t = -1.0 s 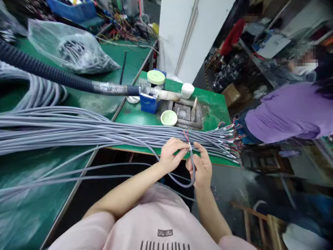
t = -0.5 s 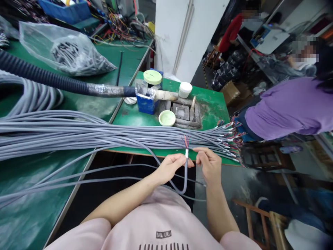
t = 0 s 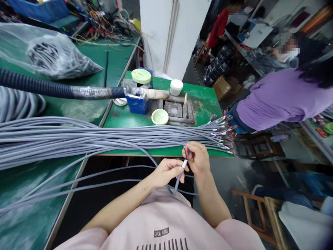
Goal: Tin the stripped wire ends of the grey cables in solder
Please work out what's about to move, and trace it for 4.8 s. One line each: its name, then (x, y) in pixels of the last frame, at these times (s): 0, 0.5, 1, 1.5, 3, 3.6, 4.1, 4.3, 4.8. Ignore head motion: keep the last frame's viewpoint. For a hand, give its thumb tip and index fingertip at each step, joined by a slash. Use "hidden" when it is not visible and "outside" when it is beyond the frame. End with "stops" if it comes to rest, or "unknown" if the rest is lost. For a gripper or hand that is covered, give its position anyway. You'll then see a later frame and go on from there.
grey cable with stripped wire ends: (178, 181) (175, 181) (174, 179) (173, 176) (176, 126) (172, 127) (188, 108) (187, 107) (185, 108)
left hand: (186, 170)/(189, 174) (184, 168)/(184, 169) (180, 164)/(179, 164) (175, 159)/(176, 160) (145, 140)/(148, 138) (145, 140)/(147, 139) (144, 142)/(144, 137) stops
right hand: (187, 144)/(187, 151) (179, 152)/(184, 159) (183, 145)/(184, 151) (182, 144)/(179, 148) (162, 108)/(159, 108) (158, 109)/(156, 110) (179, 93)/(177, 96) (178, 94)/(177, 97) (176, 94)/(175, 97)

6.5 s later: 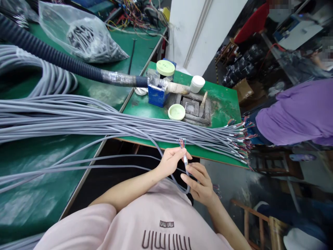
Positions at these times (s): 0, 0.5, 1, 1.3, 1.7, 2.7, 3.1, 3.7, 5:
grey cable with stripped wire ends: (188, 184) (197, 194) (181, 172) stops
grey cable with stripped wire ends: hidden hidden hidden (232, 161) (193, 164) (193, 172) (189, 159) (186, 158) (200, 166)
left hand: (188, 148)/(192, 158) (200, 167)/(199, 171) (192, 143)/(192, 141) (195, 153)/(194, 151) (194, 150)/(192, 152) (184, 140)/(181, 140) (186, 143)/(188, 142) (185, 139)/(183, 138) (182, 139)/(180, 140)
right hand: (192, 182)/(182, 178) (201, 188)/(195, 186) (186, 185)/(182, 178) (246, 162)/(236, 155) (190, 170)/(184, 163) (191, 159)/(183, 164) (189, 157)/(181, 159) (183, 160)/(180, 159) (193, 137)/(194, 144)

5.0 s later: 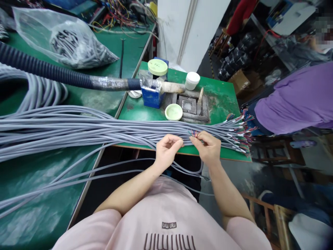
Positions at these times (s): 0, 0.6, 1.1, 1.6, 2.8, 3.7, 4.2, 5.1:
grey cable with stripped wire ends: (201, 167) (203, 143) (203, 143) (208, 131) (209, 130) (202, 144) (208, 129) (208, 130)
left hand: (181, 141)/(180, 142) (171, 139)/(172, 139) stops
right hand: (192, 138)/(194, 145) (174, 111)/(177, 115) (174, 111)/(176, 114) (193, 102)/(195, 106) (192, 99)/(196, 105) (174, 112)/(177, 115) (191, 100)/(194, 105) (191, 103)/(192, 106)

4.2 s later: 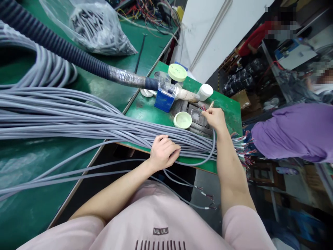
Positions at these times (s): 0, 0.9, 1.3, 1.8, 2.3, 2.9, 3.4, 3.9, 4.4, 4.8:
grey cable with stripped wire ends: (214, 144) (212, 144) (217, 150) (203, 182) (201, 186) (198, 187) (194, 188) (193, 182) (222, 184) (229, 137)
left hand: (178, 148)/(180, 150) (178, 149)/(180, 149) (178, 149)/(180, 149) (196, 152)/(192, 147) (199, 158)/(199, 156) (201, 167)/(199, 167) (198, 166)/(195, 167) (189, 157)/(190, 156) (190, 150)/(191, 150) (163, 135)/(165, 134)
right hand: (203, 112)/(204, 118) (200, 114)/(200, 117) (208, 116)/(210, 123) (193, 145)/(196, 155) (201, 157)/(199, 142) (197, 158)/(197, 158) (196, 148)/(193, 159) (218, 142)/(211, 145) (203, 155)/(198, 146) (204, 109)/(198, 113)

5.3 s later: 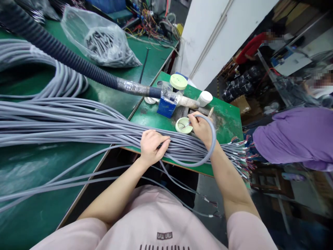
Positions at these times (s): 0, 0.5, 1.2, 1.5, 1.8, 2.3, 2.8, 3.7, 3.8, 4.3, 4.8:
grey cable with stripped wire ends: (213, 139) (212, 139) (230, 127) (224, 125) (220, 124) (230, 126) (215, 196) (210, 208) (210, 209) (207, 209) (206, 209)
left hand: (168, 140)/(170, 140) (168, 141)/(171, 140) (168, 141)/(170, 140) (168, 141)/(170, 140) (168, 141)/(170, 141) (168, 141)/(169, 140) (195, 165)/(197, 158) (197, 171)/(197, 175) (197, 171)/(196, 175) (196, 171)/(194, 177) (196, 170)/(193, 177)
right hand: (189, 115)/(188, 120) (188, 115)/(187, 121) (215, 108)/(212, 114) (210, 107)/(209, 113) (207, 108)/(206, 113) (214, 109)/(210, 114) (205, 182)/(202, 177) (200, 194)/(200, 189) (199, 194)/(199, 189) (198, 194)/(198, 191) (197, 194)/(197, 191)

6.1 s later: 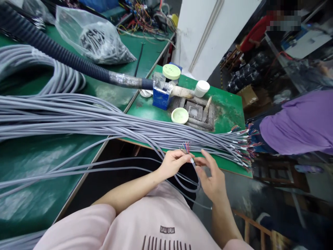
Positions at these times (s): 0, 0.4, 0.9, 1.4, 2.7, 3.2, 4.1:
grey cable with stripped wire ends: (199, 182) (199, 171) (198, 170) (193, 168) (190, 170) (190, 169) (199, 164)
left hand: (192, 156)/(192, 161) (193, 158)/(192, 161) (191, 160)/(191, 158) (183, 148)/(181, 150) (181, 153)/(180, 152) (181, 154)/(182, 156) (193, 150)/(189, 151)
right hand: (197, 166)/(201, 150) (195, 167)/(197, 150) (194, 167)/(197, 150) (191, 168)/(193, 151) (189, 171)/(189, 152) (189, 170)/(190, 151) (193, 152)/(190, 148)

